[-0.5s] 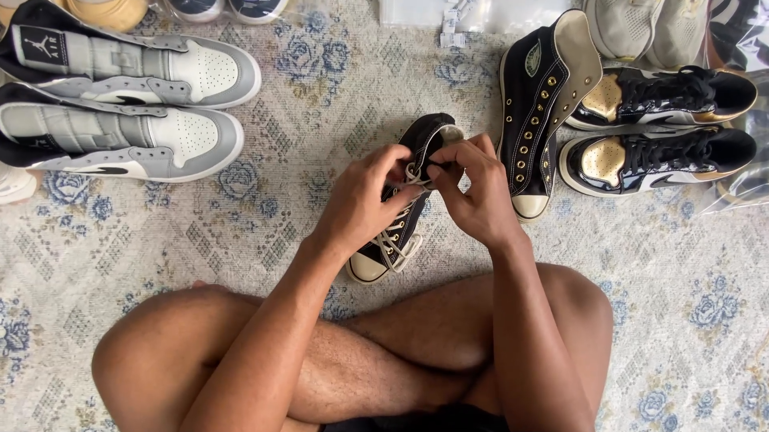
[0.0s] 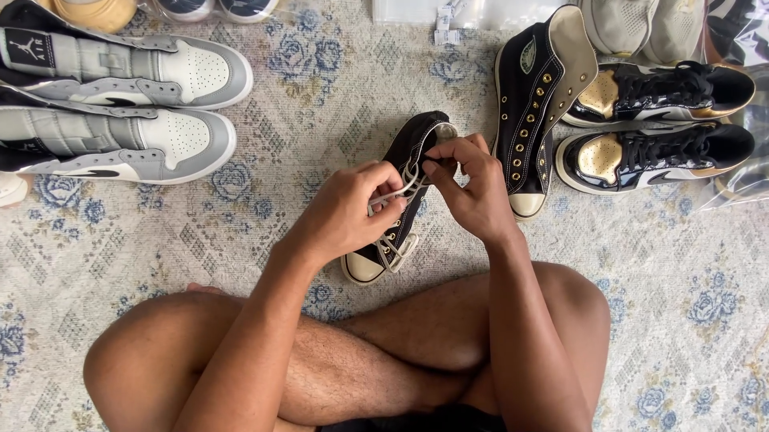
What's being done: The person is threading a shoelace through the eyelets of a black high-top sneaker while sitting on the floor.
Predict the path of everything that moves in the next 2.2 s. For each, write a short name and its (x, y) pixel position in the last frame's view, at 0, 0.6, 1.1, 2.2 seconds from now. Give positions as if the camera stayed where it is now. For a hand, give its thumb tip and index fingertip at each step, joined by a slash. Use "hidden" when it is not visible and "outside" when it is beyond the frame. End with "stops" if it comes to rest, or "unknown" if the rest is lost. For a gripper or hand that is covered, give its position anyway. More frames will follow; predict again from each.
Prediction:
white shoelace: (394, 216) (396, 213) (398, 216) (377, 194)
left hand: (399, 205)/(397, 199) (382, 243)/(374, 247) (373, 240)/(366, 267) (322, 200)/(304, 174)

